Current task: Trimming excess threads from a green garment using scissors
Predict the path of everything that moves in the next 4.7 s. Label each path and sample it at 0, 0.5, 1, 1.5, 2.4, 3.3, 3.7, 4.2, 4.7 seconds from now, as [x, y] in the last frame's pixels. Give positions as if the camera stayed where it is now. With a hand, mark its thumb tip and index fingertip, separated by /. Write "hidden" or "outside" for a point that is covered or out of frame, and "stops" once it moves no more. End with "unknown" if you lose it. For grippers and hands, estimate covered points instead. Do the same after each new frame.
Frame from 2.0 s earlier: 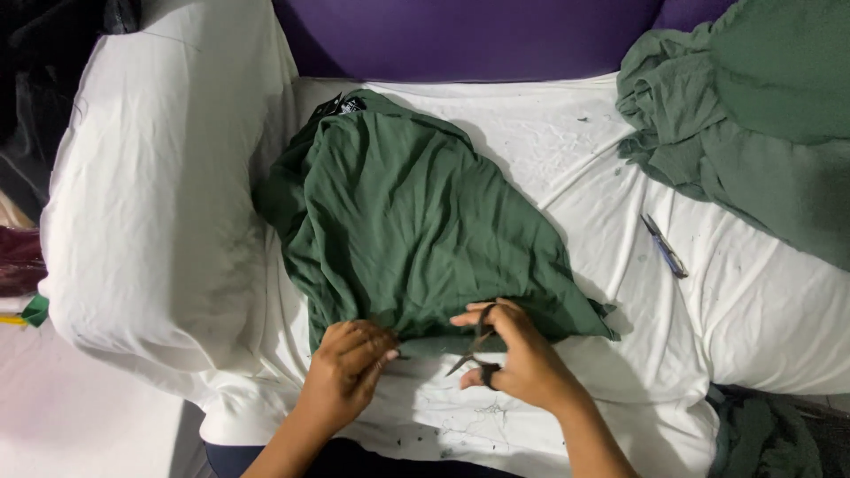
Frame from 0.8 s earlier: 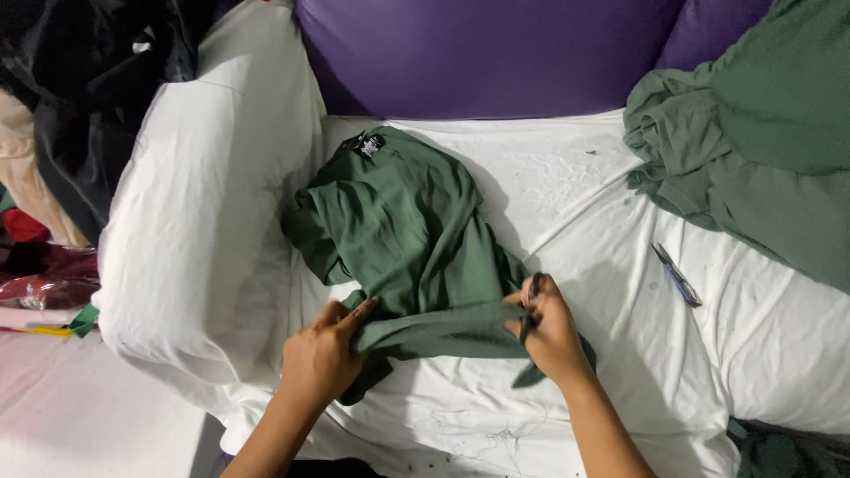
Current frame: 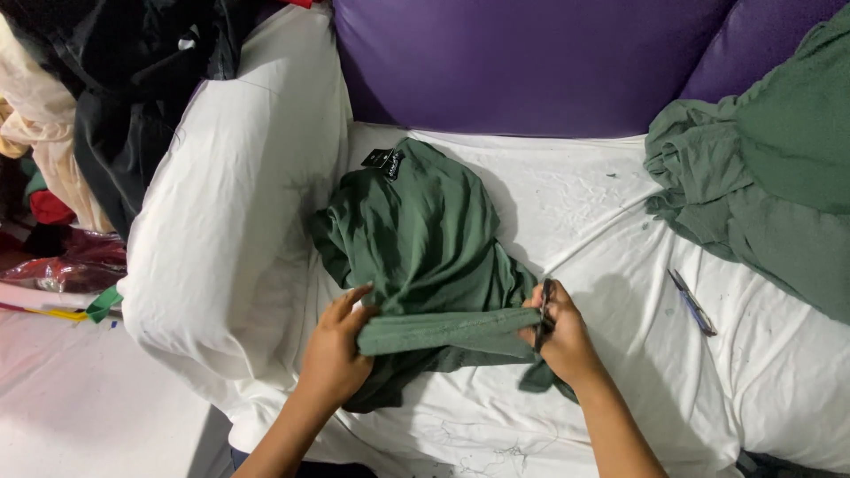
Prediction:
green shirt with black tag: [428, 272] [424, 286] [433, 291] [446, 321] [437, 334] [435, 337] [435, 334] [443, 328] [444, 329]
black-handled scissors: [543, 316] [486, 265] [495, 287] [611, 262] [526, 297] [552, 319] [509, 325] [524, 318] [572, 294]
left hand: [364, 346]/[386, 310] [418, 365]/[408, 304] [371, 293]/[376, 268] [359, 359]/[382, 323] [374, 380]/[407, 355] [361, 377]/[407, 364] [397, 367]/[404, 360] [401, 378]/[450, 335] [389, 359]/[435, 324]
right hand: [510, 330]/[532, 310] [484, 283]/[485, 261] [493, 313]/[501, 277] [558, 279]/[596, 248] [518, 311]/[529, 288] [525, 328]/[552, 314] [504, 343]/[521, 313] [518, 329]/[533, 311] [530, 296]/[562, 292]

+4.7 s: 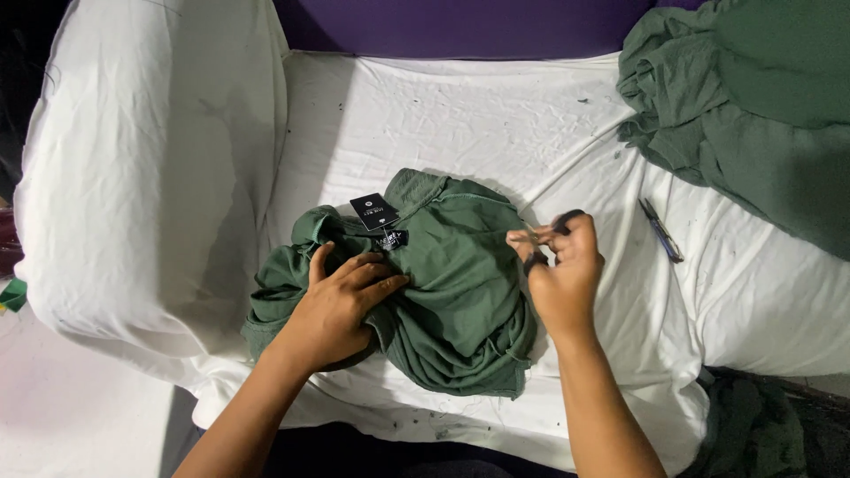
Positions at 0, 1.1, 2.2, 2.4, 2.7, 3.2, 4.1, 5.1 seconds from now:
green shirt with black tag: [414, 284] [401, 273] [450, 275] [470, 291] [453, 288] [455, 290] [464, 296] [446, 282]
black-handled scissors: [547, 236] [438, 307] [563, 213] [591, 171] [532, 218] [519, 262] [500, 253] [540, 190]
left hand: [358, 321]/[404, 281] [351, 266]/[365, 237] [386, 267]/[402, 246] [409, 236]/[426, 202] [406, 237]/[408, 219] [432, 288]/[417, 283] [414, 192]/[426, 174] [476, 272]/[470, 226]
right hand: [504, 242]/[537, 235] [432, 321]/[459, 287] [527, 248]/[545, 203] [557, 199]/[578, 162] [506, 238]/[533, 211] [506, 269]/[524, 256] [495, 277]/[511, 247] [497, 192]/[543, 180]

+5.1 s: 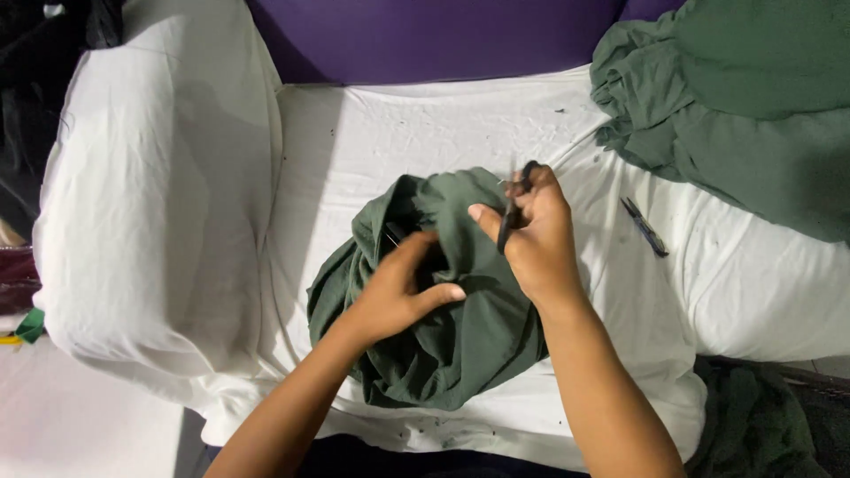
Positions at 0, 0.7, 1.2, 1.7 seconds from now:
green shirt with black tag: [432, 295] [416, 179] [418, 286] [418, 289]
black-handled scissors: [511, 202] [678, 184] [533, 249] [465, 253]
left hand: [460, 284]/[452, 241] [300, 98]/[314, 86] [333, 295]/[340, 292] [351, 306]/[353, 298]
right hand: [473, 206]/[513, 193] [624, 164]/[695, 160] [496, 257]/[524, 234] [423, 254]/[436, 247]

